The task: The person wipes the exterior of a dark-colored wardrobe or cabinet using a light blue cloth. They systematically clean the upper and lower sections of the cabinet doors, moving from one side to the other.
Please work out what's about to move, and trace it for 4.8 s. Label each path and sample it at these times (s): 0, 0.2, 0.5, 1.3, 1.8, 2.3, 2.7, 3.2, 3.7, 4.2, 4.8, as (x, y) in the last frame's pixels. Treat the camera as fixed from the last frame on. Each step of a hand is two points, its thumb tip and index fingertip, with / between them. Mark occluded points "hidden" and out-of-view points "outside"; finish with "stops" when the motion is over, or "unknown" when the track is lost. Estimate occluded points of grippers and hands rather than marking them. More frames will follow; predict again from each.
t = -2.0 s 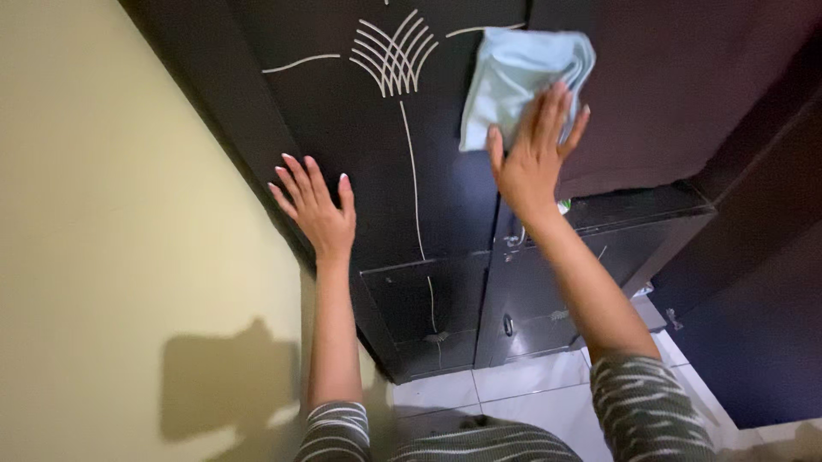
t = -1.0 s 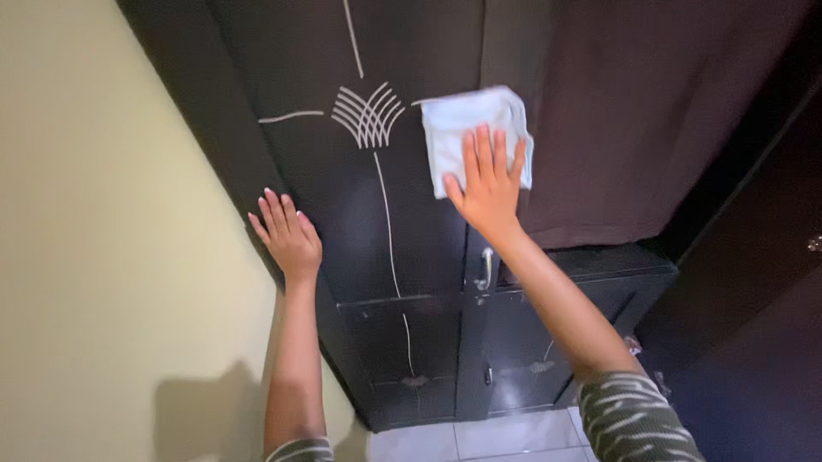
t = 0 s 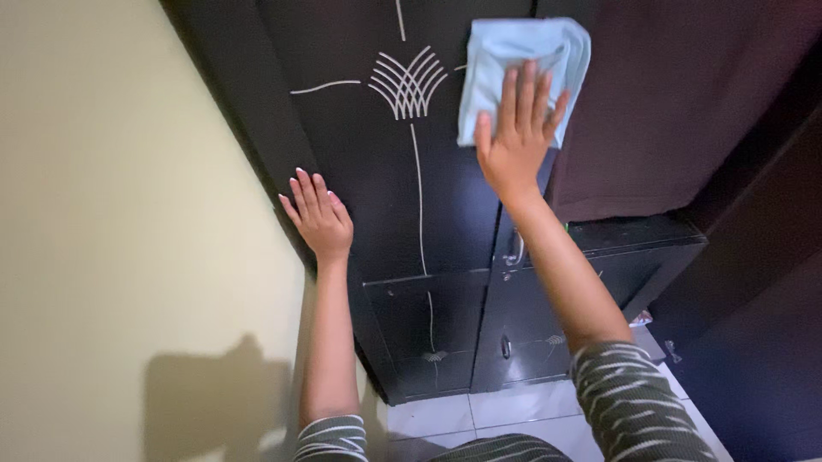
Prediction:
light blue cloth: (521, 81) (466, 78) (477, 121) (396, 106) (304, 135) (314, 96) (396, 183) (435, 167) (539, 151) (502, 198) (414, 223)
left hand: (330, 195)/(315, 172) (330, 197)/(316, 174) (331, 196)/(315, 173) (332, 196)/(316, 175) (343, 199)/(318, 181) (330, 196)/(315, 177) (330, 199)/(313, 177) (327, 200)/(310, 178) (328, 201)/(311, 178) (329, 199)/(311, 177) (335, 213)/(315, 191)
right hand: (486, 112)/(514, 71) (433, 112)/(452, 69) (449, 150)/(465, 109) (377, 139)/(383, 99) (291, 185)/(285, 139) (298, 146)/(296, 99) (385, 220)/(380, 187) (415, 205)/(422, 171) (498, 180)/(529, 150) (476, 224)/(488, 197) (405, 255)/(398, 229)

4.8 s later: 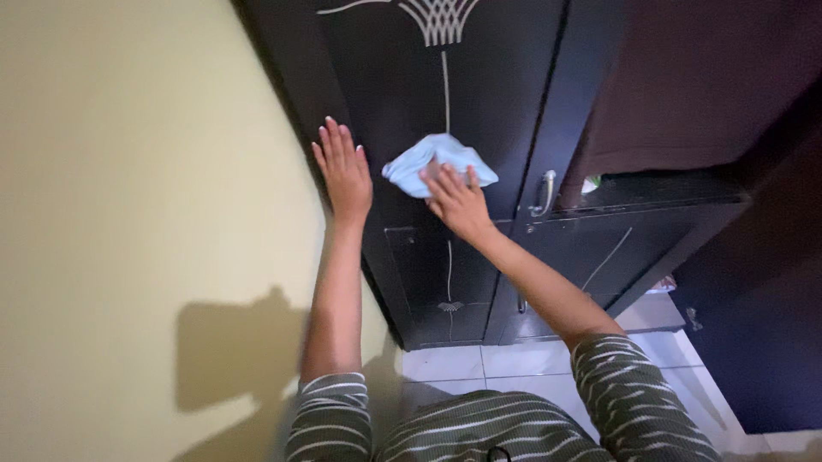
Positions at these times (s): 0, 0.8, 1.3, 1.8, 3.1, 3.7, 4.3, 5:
light blue cloth: (439, 166) (408, 193) (395, 234) (400, 235) (490, 196) (438, 232) (439, 250) (469, 257)
left hand: (360, 151)/(341, 125) (370, 156)/(341, 126) (370, 156)/(343, 128) (365, 152)/(343, 129) (378, 197)/(358, 180) (382, 217)/(361, 201) stops
right hand: (429, 199)/(423, 170) (401, 225)/(386, 201) (406, 252)/(380, 240) (408, 256)/(384, 242) (476, 226)/(475, 199) (447, 252)/(424, 235) (448, 267)/(428, 254) (477, 275)/(457, 258)

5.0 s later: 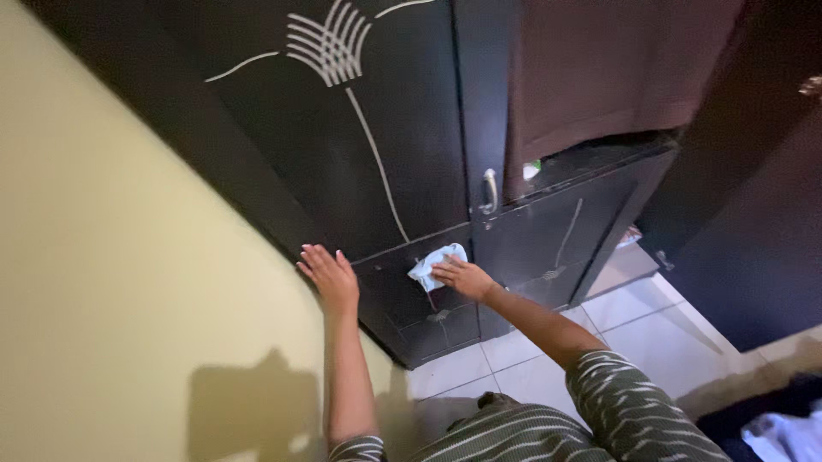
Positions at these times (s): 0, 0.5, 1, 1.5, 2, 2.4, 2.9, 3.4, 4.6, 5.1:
light blue cloth: (438, 267) (479, 250) (449, 246) (450, 261) (490, 263) (535, 231) (581, 214) (590, 197) (590, 142) (601, 140)
left hand: (340, 251)/(314, 244) (341, 254)/(316, 246) (359, 253)/(326, 243) (432, 265)/(438, 264) (472, 259)/(473, 255) (507, 228)/(513, 229) (559, 209)/(555, 210) (567, 192)/(560, 195) (567, 144)/(545, 146) (576, 143)/(563, 144)
right hand: (451, 282)/(427, 272) (492, 274)/(465, 256) (463, 250)/(457, 234) (493, 253)/(473, 253) (519, 254)/(514, 252) (569, 220)/(558, 221) (614, 203)/(603, 206) (621, 185)/(611, 189) (614, 130)/(622, 123) (622, 131)/(630, 125)

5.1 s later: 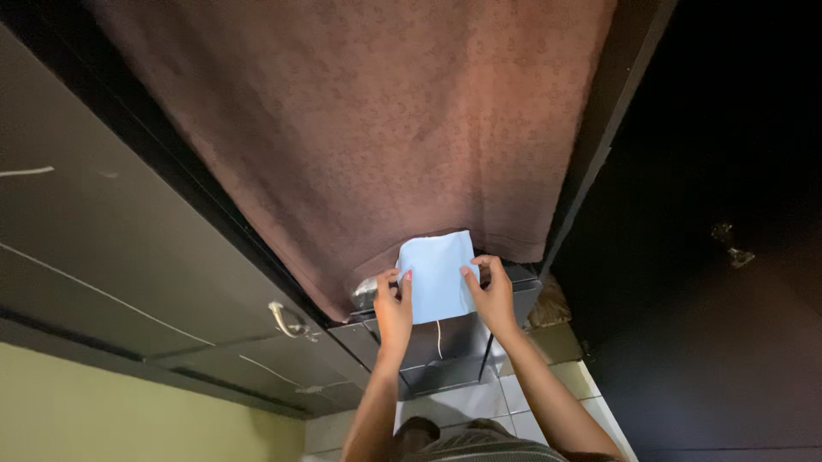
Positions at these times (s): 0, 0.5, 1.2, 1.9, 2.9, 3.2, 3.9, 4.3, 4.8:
light blue cloth: (438, 276) (454, 287) (479, 295) (598, 321) outside outside outside outside outside
left hand: (408, 275)/(397, 272) (423, 289)/(413, 288) (438, 289)/(432, 283) (559, 296)/(562, 286) (792, 275)/(798, 264) outside outside outside outside
right hand: (463, 271)/(475, 264) (483, 281)/(492, 273) (507, 292)/(497, 283) (637, 335)/(615, 329) outside outside outside outside outside

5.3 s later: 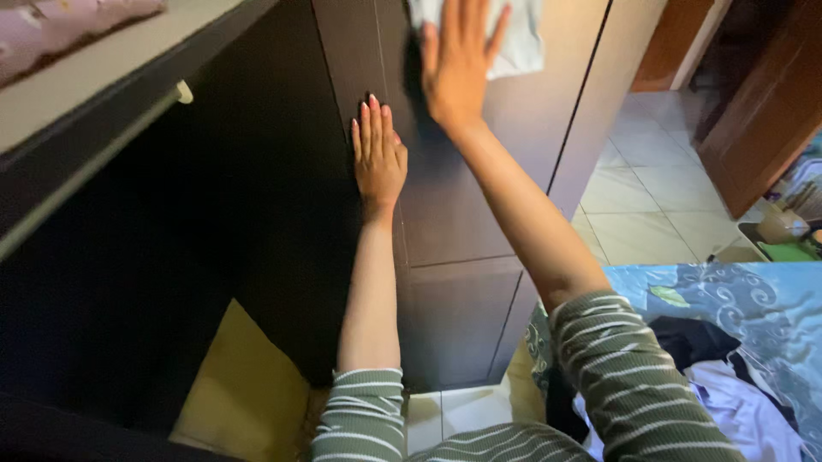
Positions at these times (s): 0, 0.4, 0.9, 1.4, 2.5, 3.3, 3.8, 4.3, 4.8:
light blue cloth: (478, 26) (407, 51) (456, 46) (577, 16) (549, 22) (424, 35) (413, 69) (435, 56) (497, 91)
left hand: (394, 135)/(384, 106) (403, 138)/(384, 110) (391, 138)/(383, 109) (390, 137)/(379, 107) (390, 138)/(380, 108) (390, 140)/(380, 110) (386, 137)/(360, 111) stops
right hand: (427, 28)/outside (369, 93)/(360, 47) (416, 96)/(412, 50) (519, 35)/outside (498, 52)/(516, 6) (382, 70)/(377, 23) (380, 120)/(367, 81) (392, 102)/(393, 57) (458, 130)/(458, 93)

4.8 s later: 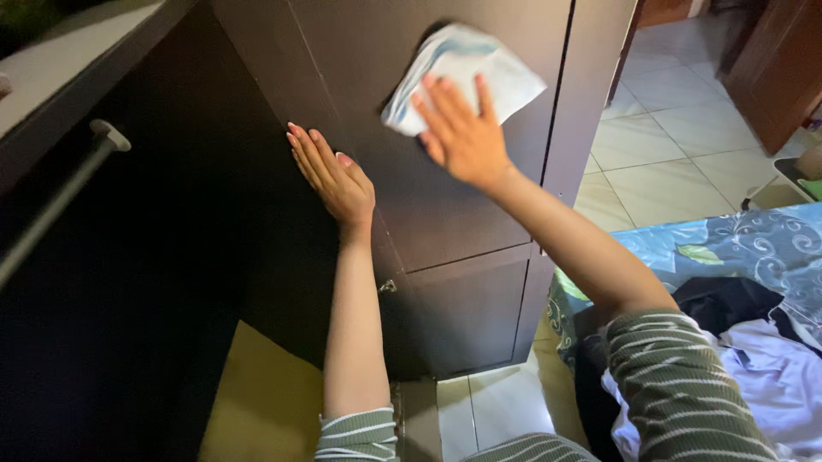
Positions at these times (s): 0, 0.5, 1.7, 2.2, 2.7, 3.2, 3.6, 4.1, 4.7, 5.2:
light blue cloth: (462, 81) (440, 114) (566, 64) (555, 134) (520, 129) (499, 135) (414, 197) (447, 190) (555, 191) (515, 211)
left hand: (340, 153)/(310, 128) (339, 156)/(311, 129) (338, 156)/(308, 128) (348, 147)/(313, 134) (367, 191)/(341, 177) (382, 231)/(360, 214) (376, 236)/(360, 215) (388, 234)/(362, 219) stops
right hand: (425, 132)/(417, 91) (409, 160)/(399, 123) (512, 92)/(536, 48) (515, 173)/(522, 138) (482, 171)/(486, 133) (463, 169)/(469, 133) (398, 240)/(378, 215) (427, 232)/(416, 205) (519, 224)/(526, 191) (489, 249)/(488, 215)

